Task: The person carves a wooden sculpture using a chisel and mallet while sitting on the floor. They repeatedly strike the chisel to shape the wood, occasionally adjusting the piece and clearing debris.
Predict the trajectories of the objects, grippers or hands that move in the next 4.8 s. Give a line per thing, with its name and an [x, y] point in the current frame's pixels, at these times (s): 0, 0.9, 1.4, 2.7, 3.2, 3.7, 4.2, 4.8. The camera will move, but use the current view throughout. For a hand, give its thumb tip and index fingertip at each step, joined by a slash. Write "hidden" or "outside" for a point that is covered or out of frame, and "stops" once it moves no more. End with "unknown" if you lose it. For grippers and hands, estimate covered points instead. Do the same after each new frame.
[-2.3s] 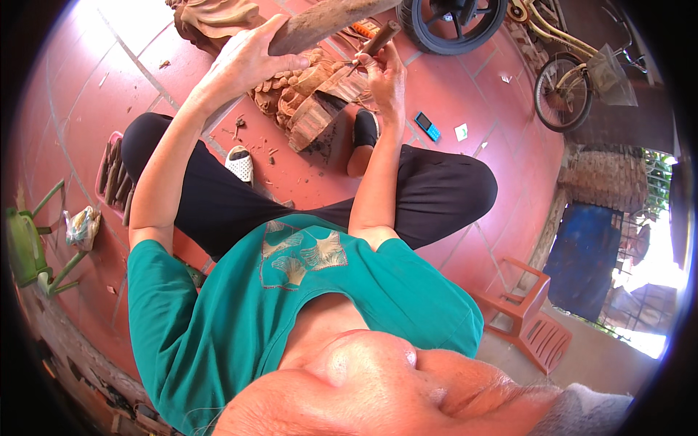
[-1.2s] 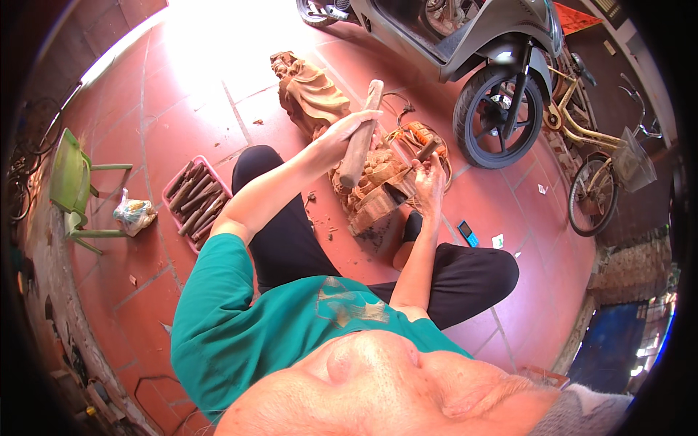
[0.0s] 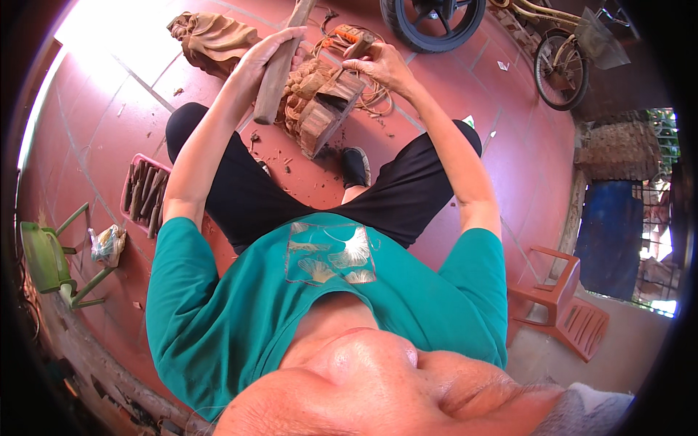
long wooden mallet club: [282, 57] [270, 53] [282, 57] [276, 66] [282, 53] [281, 57] [276, 83] [271, 68]
wooden-handled chisel: [353, 52] [330, 60] [339, 53] [317, 61] [313, 57] [314, 56] [329, 56] [350, 57]
left hand: [303, 30]/[305, 40] [292, 47]/[281, 43] [292, 79]/[273, 51] [279, 90]/[269, 58] [283, 85]/[274, 52] [284, 86]/[281, 61] [298, 89]/[292, 55] [296, 66]/[287, 45]
right hand: [346, 64]/[349, 59] [324, 74]/[333, 66] [326, 70]/[335, 61] [308, 75]/[313, 57] [305, 73]/[311, 57] [305, 73]/[313, 55] [326, 71]/[327, 53] [351, 37]/[360, 28]

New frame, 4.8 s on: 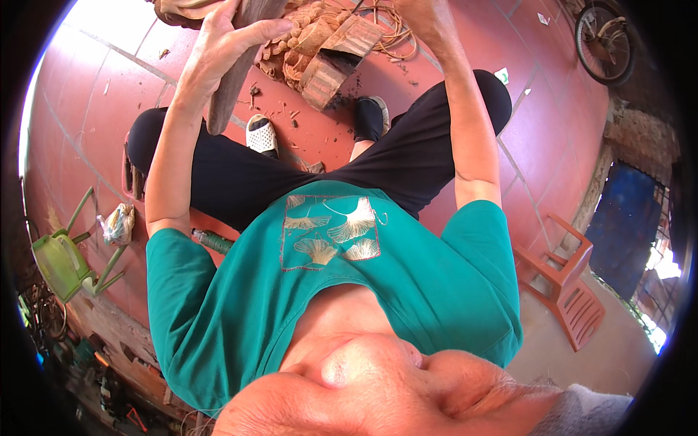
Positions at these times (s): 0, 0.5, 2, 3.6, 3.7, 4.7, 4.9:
long wooden mallet club: [251, 31] [253, 29] [246, 18] [224, 9] [221, 9] [259, 15] [257, 10]
wooden-handled chisel: [361, 3] [351, 4] outside outside outside outside outside
left hand: [283, 25]/outside [287, 25]/outside [276, 25]/outside [261, 12]/outside [258, 11]/outside [292, 29]/outside [291, 24]/outside
right hand: outside [335, 10]/outside [340, 5]/outside [331, 18]/outside [331, 18]/outside [343, 5]/outside [340, 7]/outside

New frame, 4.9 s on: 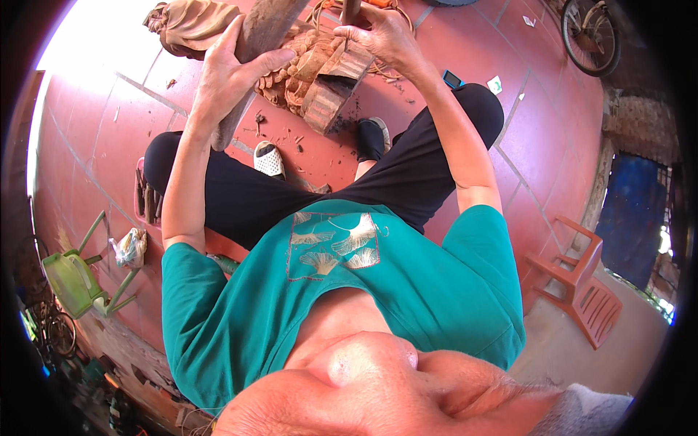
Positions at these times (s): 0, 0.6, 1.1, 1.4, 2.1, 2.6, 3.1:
long wooden mallet club: [257, 41] [227, 33] [263, 44] [265, 45] [264, 43] [273, 40] [254, 26]
wooden-handled chisel: [349, 15] [340, 22] [361, 15] [355, 16] [341, 17] [363, 11] [343, 13]
left hand: [288, 54]/[267, 24] [253, 45]/[233, 14] [288, 58]/[263, 30] [295, 56]/[272, 31] [294, 58]/[269, 29] [300, 54]/[277, 30] [286, 38]/[264, 20]
right hand: [333, 34]/[339, 17] [327, 37]/[336, 19] [347, 20]/[358, 1] [344, 24]/[356, 9] [332, 32]/[341, 18] [349, 22]/[361, 16] [330, 31]/[341, 18]

